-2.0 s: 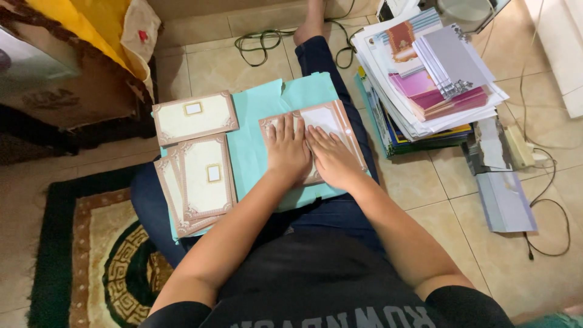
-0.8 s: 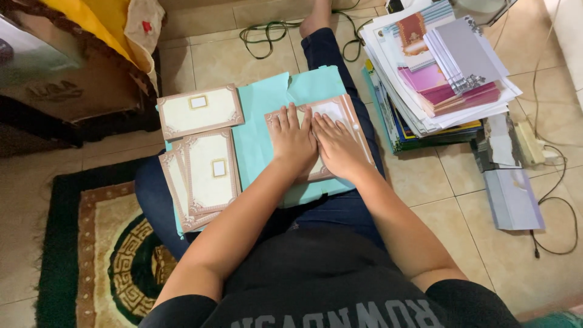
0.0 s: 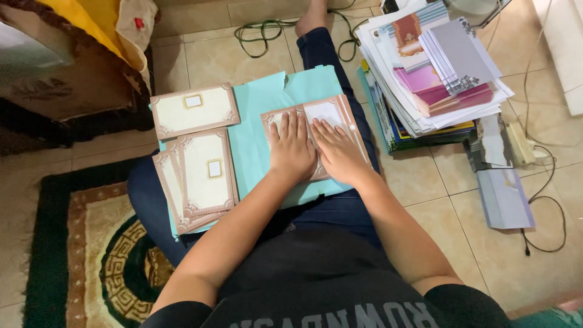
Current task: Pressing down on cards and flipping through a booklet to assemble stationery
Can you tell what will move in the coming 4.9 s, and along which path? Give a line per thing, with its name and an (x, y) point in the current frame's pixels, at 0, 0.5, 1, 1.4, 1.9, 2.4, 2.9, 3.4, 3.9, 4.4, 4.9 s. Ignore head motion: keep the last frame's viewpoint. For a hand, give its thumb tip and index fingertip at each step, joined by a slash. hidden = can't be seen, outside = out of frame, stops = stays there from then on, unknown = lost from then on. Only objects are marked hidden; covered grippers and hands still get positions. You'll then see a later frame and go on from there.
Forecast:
cream invitation card with ornate brown border: (289, 146) (289, 147) (288, 147) (289, 146) (288, 146) (288, 146) (287, 145) (287, 145) (263, 157) (200, 180) (201, 176)
left hand: (308, 141)/(301, 117) (309, 129)/(303, 108) (308, 137)/(302, 114) (309, 142)/(300, 118) (306, 137)/(296, 113) (313, 148)/(309, 125) (307, 150)/(301, 126) (319, 165)/(320, 139) (274, 185)/(290, 164) (255, 205)/(248, 183) (323, 148)/(318, 129)
right hand: (320, 151)/(309, 128) (320, 150)/(311, 127) (317, 144)/(307, 119) (321, 161)/(311, 137) (318, 150)/(304, 128) (320, 151)/(312, 128) (311, 134)/(301, 113) (323, 148)/(318, 126) (323, 148)/(318, 126) (321, 149)/(324, 127) (332, 152)/(362, 128)

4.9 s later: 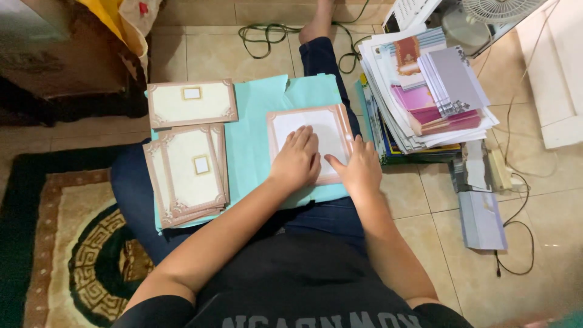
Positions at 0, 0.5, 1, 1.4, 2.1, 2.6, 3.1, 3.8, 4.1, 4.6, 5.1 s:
cream invitation card with ornate brown border: (307, 147) (315, 138) (310, 139) (324, 139) (293, 145) (284, 148) stops
left hand: (318, 155)/(315, 136) (309, 135)/(312, 129) (304, 129)/(310, 131) (311, 139)/(309, 132) (284, 140)/(273, 107) (304, 141)/(302, 119) (302, 131)/(300, 111) (300, 131)/(296, 110) (299, 131)/(295, 111) (304, 145)/(303, 125) (304, 141)/(300, 119)
right hand: (327, 159)/(358, 139) (325, 166)/(334, 135) (320, 179)/(324, 136) (350, 151)/(350, 135) (313, 165)/(306, 141) (316, 174)/(305, 152) (316, 177)/(307, 154) (315, 171)/(306, 149) (308, 140)/(300, 117) (311, 152)/(307, 128) (314, 162)/(306, 137)

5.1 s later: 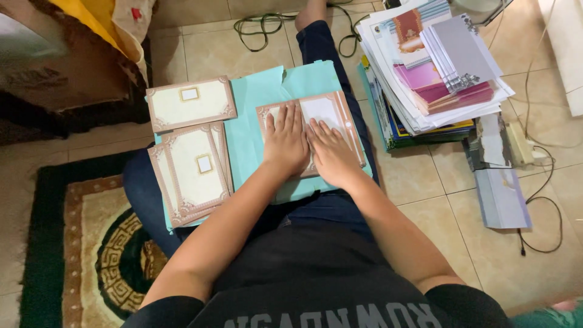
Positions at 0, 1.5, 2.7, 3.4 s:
cream invitation card with ornate brown border: (282, 140) (283, 142) (200, 172) (200, 172)
left hand: (303, 133)/(297, 111) (303, 143)/(295, 120) (290, 168)/(293, 147) (320, 123)/(310, 116)
right hand: (315, 154)/(306, 129) (306, 131)/(298, 107) (323, 148)/(352, 129) (324, 152)/(322, 127)

